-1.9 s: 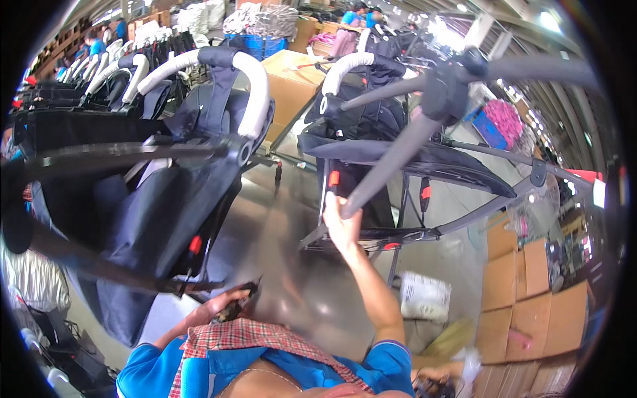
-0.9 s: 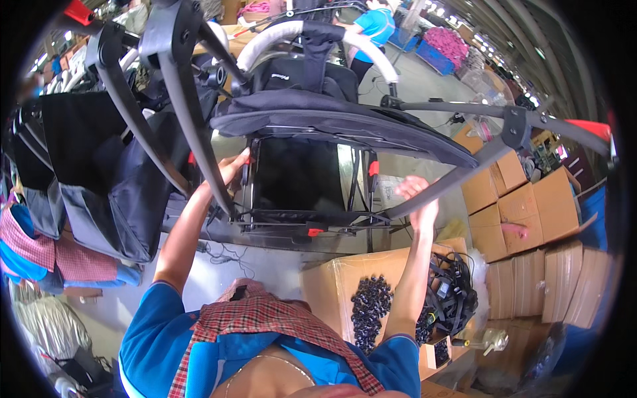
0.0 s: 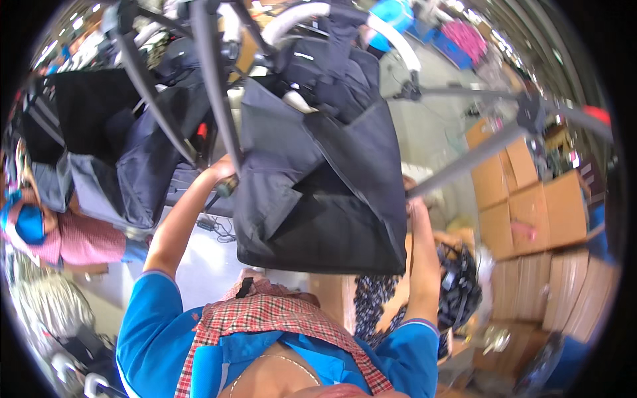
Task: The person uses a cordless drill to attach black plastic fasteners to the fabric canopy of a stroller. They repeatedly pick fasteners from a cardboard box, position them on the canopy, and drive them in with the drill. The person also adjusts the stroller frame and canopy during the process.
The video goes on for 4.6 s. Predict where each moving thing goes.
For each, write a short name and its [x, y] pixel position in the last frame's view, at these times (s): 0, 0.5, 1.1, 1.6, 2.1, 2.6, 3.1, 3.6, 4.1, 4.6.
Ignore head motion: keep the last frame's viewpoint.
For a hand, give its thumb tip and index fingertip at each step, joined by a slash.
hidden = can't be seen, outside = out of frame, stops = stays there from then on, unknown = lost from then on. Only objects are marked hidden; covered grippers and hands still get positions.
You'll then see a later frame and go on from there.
green and silver cordless drill: [227, 185] [254, 283] [332, 312] [347, 327] [343, 330] [347, 321] [327, 302] [189, 246] [193, 216] [206, 184]
black stroller with fabric canopy: [318, 154] [307, 154] [307, 154] [307, 154] [307, 154] [307, 154] [307, 154] [307, 154] [331, 143] [338, 143]
small black plastic fastener: hidden hidden hidden hidden hidden [389, 318] [406, 255] [261, 177] [252, 139] [246, 93]
left hand: [249, 155]/[254, 157] [271, 275]/[271, 275] [349, 322]/[347, 300] [352, 346]/[363, 313] [349, 344]/[353, 324] [349, 336]/[362, 307] [324, 335]/[349, 270] [162, 281]/[226, 206] [169, 245]/[226, 178] [184, 215]/[236, 150]
right hand: [395, 174]/[387, 174] [399, 311]/[401, 309] [390, 317]/[391, 318] [389, 320]/[385, 315] [377, 328]/[372, 324] [389, 320]/[389, 320] [403, 262]/[413, 250] [285, 164]/[298, 130] [328, 147]/[360, 130] [366, 131]/[377, 117]

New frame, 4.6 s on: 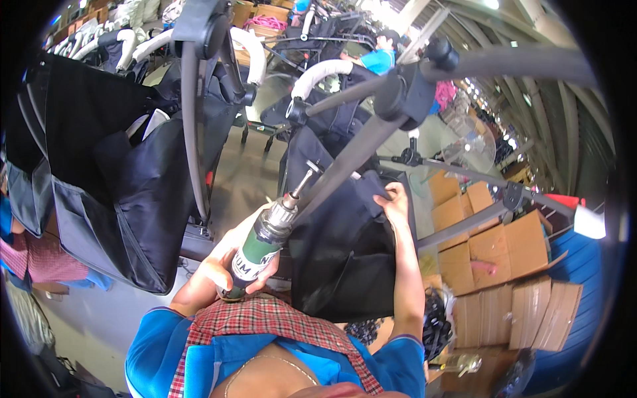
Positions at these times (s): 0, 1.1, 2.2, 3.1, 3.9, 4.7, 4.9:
green and silver cordless drill: [257, 253] [264, 209] [309, 207] [292, 219] [340, 365] [356, 375] [354, 375]
black stroller with fabric canopy: [343, 204] [342, 174] [347, 182] [357, 190] [354, 229] stops
small black plastic fastener: [313, 166] [322, 109] [382, 106] hidden hidden hidden hidden
left hand: [239, 287]/[283, 217] [253, 237]/[282, 161] [335, 242]/[333, 142] [259, 232]/[329, 184] [354, 373]/[352, 352] [364, 389]/[365, 364] [363, 389]/[364, 364]
right hand: [373, 198]/[384, 186] [358, 94]/[366, 74] [395, 106]/[389, 78] [399, 131]/[401, 101] [372, 364]/[374, 363] [381, 365]/[377, 360] [377, 365]/[370, 362]

